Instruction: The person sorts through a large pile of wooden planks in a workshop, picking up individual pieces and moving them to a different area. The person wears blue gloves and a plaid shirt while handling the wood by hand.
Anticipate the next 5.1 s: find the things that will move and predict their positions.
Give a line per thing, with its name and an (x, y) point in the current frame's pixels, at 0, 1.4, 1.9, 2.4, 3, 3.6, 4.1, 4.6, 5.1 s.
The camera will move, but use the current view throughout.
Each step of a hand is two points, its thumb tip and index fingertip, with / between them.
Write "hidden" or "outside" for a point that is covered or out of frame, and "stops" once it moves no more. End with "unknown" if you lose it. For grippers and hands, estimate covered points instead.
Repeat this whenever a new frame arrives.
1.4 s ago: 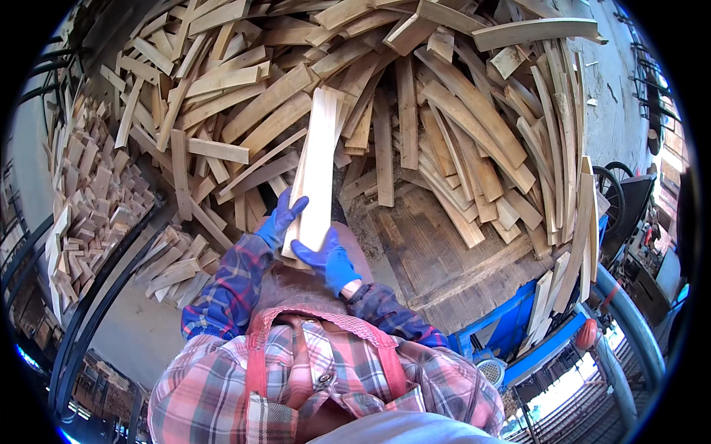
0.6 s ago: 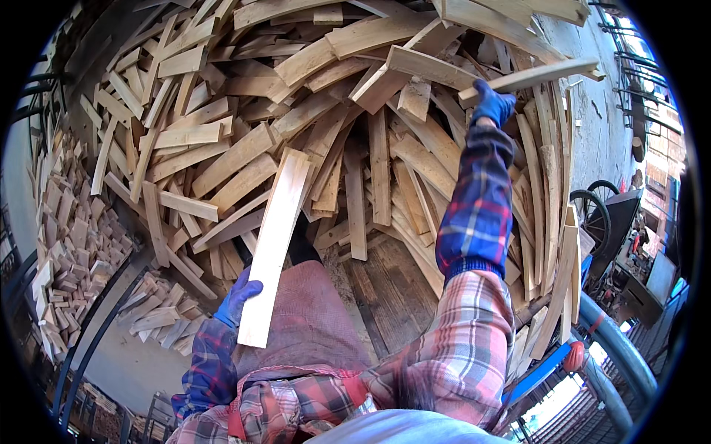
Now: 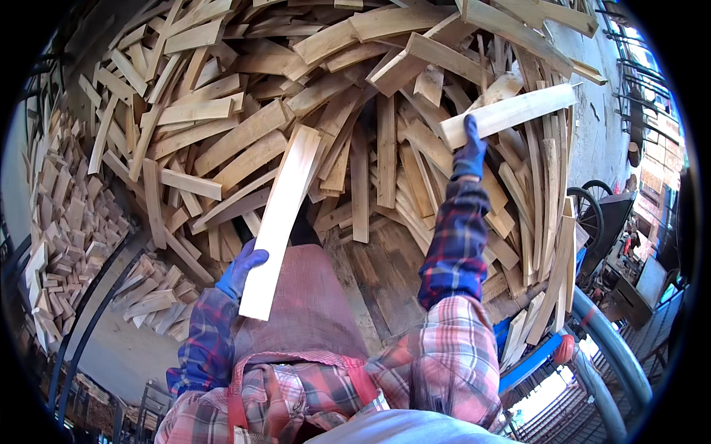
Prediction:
bundle of pale wooden planks: (281, 222) (185, 254) (86, 168) hidden hidden hidden hidden hidden hidden
pale wooden plank: (509, 113) (144, 328) (14, 210) hidden hidden hidden hidden hidden hidden
long wooden plank: hidden hidden hidden hidden hidden (225, 208) (225, 208) (219, 205) (211, 222)
left hand: (267, 255)/(272, 240) (187, 265)/(207, 251) (79, 179)/(104, 161) unknown
right hand: (475, 122)/(478, 120) (203, 300)/(207, 287) (85, 204)/(98, 196) (24, 164)/(34, 145) (188, 223)/(195, 201) (314, 221)/(318, 222) (256, 211)/(262, 210) (248, 190)/(244, 179) (242, 211)/(236, 206)

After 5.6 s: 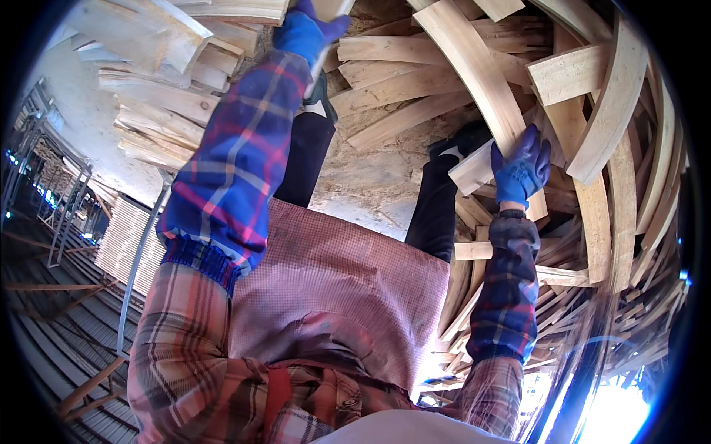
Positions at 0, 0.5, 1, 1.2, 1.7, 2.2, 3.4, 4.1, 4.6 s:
thick wooden plank: (325, 28) (382, 167) (359, 176) (364, 164) (382, 163) (368, 192) (290, 247) hidden hidden
long wooden plank: (488, 103) (488, 122) (613, 140) hidden hidden hidden hidden hidden hidden
flat wooden plank: (483, 83) (471, 98) (471, 98) (471, 98) (419, 181) (400, 189) (361, 188) (377, 156) (409, 164)
tan wooden plank: (613, 105) (613, 105) (613, 105) (613, 105) (613, 105) (564, 134) (332, 274) (350, 188) (371, 195)
wide pale wooden plank: (571, 72) (571, 72) (571, 72) (571, 72) (571, 72) (571, 72) (571, 72) (580, 57) (448, 250)
left hand: (345, 24)/(310, 1) (398, 156)/(412, 161) (400, 170)/(408, 172) (397, 180)/(406, 183) (415, 191)/(421, 183) (397, 215)/(407, 201) (361, 183)/(381, 171) (362, 229)/(369, 213) (373, 217)/(364, 177)
right hand: (498, 142)/(531, 121) (477, 160)/(499, 135) (584, 247)/(616, 227) (525, 170)/(565, 161) (422, 164)/(436, 149) (528, 147)/(564, 144) (402, 320)/(424, 314) (558, 51)/(554, 60) (406, 265)/(419, 245)

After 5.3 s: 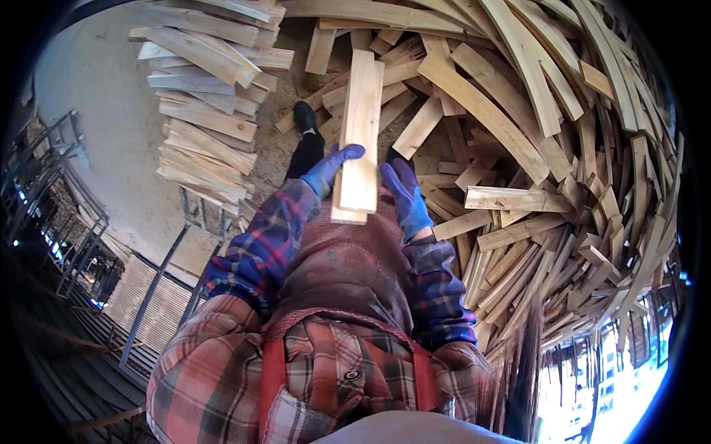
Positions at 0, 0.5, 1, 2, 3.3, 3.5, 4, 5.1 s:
thick wooden plank: hidden (360, 159) (400, 126) hidden hidden hidden hidden hidden
flat wooden plank: (374, 128) (368, 145) (410, 133) hidden hidden hidden hidden hidden
tan wooden plank: (348, 150) (369, 142) (420, 140) hidden hidden hidden hidden hidden
wide pale wooden plank: (361, 131) (377, 127) (428, 137) hidden hidden hidden hidden hidden
wide tan wooden plank: hidden hidden hidden hidden (305, 15) (305, 15) (333, 37) (277, 62)
long beige wooden plank: hidden hidden hidden hidden (379, 4) (379, 4) (394, 7) (422, 20)
left hand: (360, 152)/(361, 156) (379, 142)/(378, 147) (369, 221)/(350, 145) unknown
right hand: (387, 170)/(386, 166) (390, 150)/(374, 147) (451, 129)/(414, 109) (533, 165)/(521, 149) (439, 135)/(443, 137) (433, 84)/(438, 85) (398, 17)/outside (381, 49)/(381, 52)

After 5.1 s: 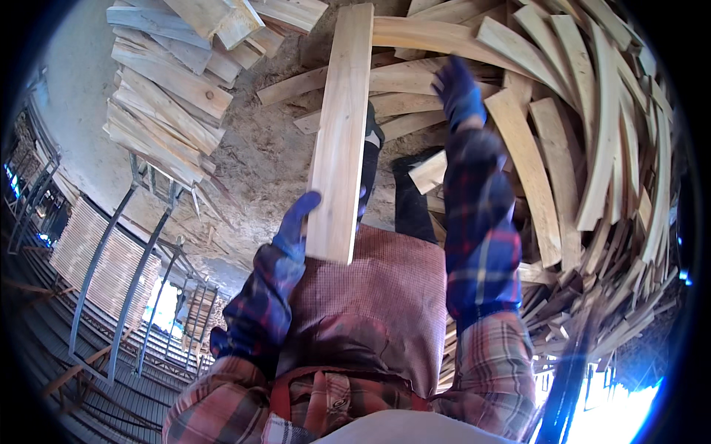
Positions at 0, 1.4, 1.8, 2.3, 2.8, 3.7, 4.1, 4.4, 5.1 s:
wide tan wooden plank: (341, 133) (214, 250) (212, 192) (206, 213) (238, 196) (231, 249) (231, 246) (234, 249) (262, 281)
orange-tinted wooden plank: (435, 37) (289, 216) (273, 211) (288, 223) (295, 217) (305, 215) (304, 215) (302, 215) (307, 208)
light wooden plank: (409, 78) (409, 78) (367, 121) (258, 207) (270, 195) (261, 227) (257, 225) (254, 227) (274, 258)
grayish wooden plank: hidden (392, 82) (392, 82) (392, 82) (389, 70) (323, 188) (327, 184) (317, 197) (386, 111)
left hand: (315, 194)/(348, 186) (276, 236)/(287, 230) (262, 244)/(272, 233) (273, 239)/(281, 227) (283, 250)/(283, 231) (290, 233)/(298, 226) (289, 229)/(289, 217) (287, 231)/(294, 215) (293, 219)/(305, 216)
right hand: (450, 62)/(442, 62) (296, 224)/(307, 230) (378, 110)/(380, 111) (309, 181)/(322, 191) (388, 79)/(385, 73) (304, 203)/(313, 195) (306, 201)/(306, 199) (267, 246)/(286, 211) (303, 226)/(301, 218)

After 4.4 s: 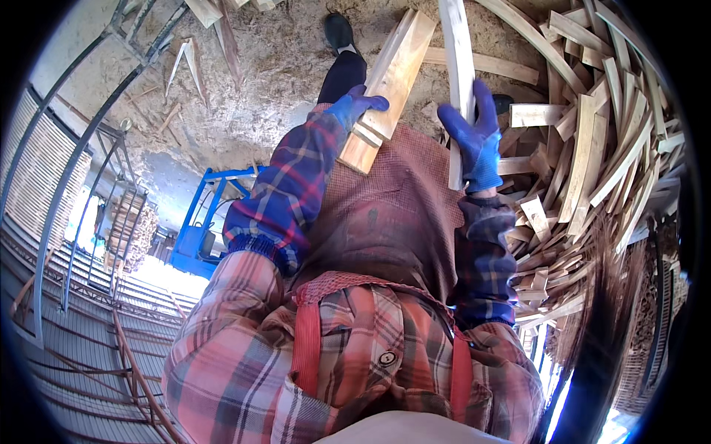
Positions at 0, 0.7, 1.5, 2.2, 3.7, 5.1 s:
wide tan wooden plank: (374, 89) (430, 90) (627, 298) hidden hidden hidden
orange-tinted wooden plank: (383, 95) (434, 97) (628, 298) hidden hidden hidden
light wooden plank: (398, 75) (484, 105) (635, 339) hidden hidden hidden
grayish wooden plank: (458, 83) (567, 68) hidden hidden hidden hidden
pair of whitish wooden planks: hidden hidden hidden hidden (623, 171) (580, 178)
left hand: (389, 103)/(379, 92) (435, 91)/(438, 95) (621, 316)/(632, 280) unknown
right hand: (443, 104)/(472, 79) (442, 104)/(427, 95) (620, 263)/(631, 233) unknown

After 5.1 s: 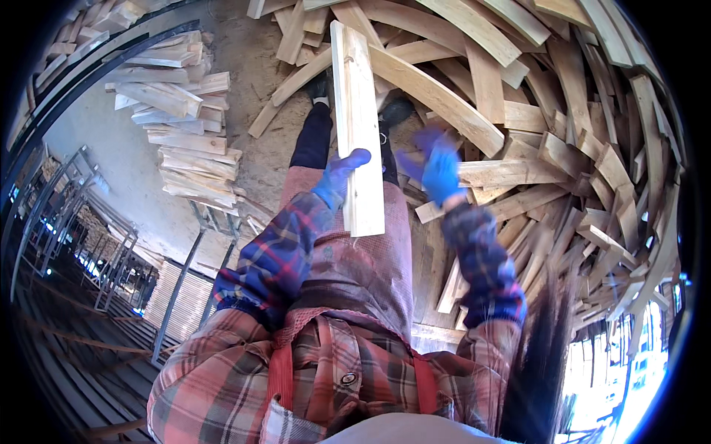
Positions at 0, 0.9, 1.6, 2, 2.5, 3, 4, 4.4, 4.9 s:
pair of whitish wooden planks: (358, 128) (275, 113) (277, 115) (282, 112) (279, 118) (294, 129) hidden hidden hidden
yellowish wooden plank: (435, 94) (297, 112) (286, 112) (290, 112) (290, 112) (306, 121) hidden hidden hidden
tan wooden plank: (487, 75) (487, 75) (293, 108) (295, 106) (288, 102) (305, 115) hidden hidden hidden
wide whitish wooden plank: hidden (415, 20) (415, 20) (427, 21) (337, 85) (338, 140) hidden hidden hidden
left hand: (367, 154)/(372, 150) (277, 132)/(280, 128) (277, 142)/(276, 128) (282, 150)/(277, 133) (278, 137)/(280, 124) (301, 132)/(317, 136) unknown
right hand: (409, 153)/(421, 125) (314, 118)/(321, 108) (285, 132)/(304, 132) (431, 38)/(439, 12) (382, 98)/(382, 68) (340, 120)/(315, 123) unknown

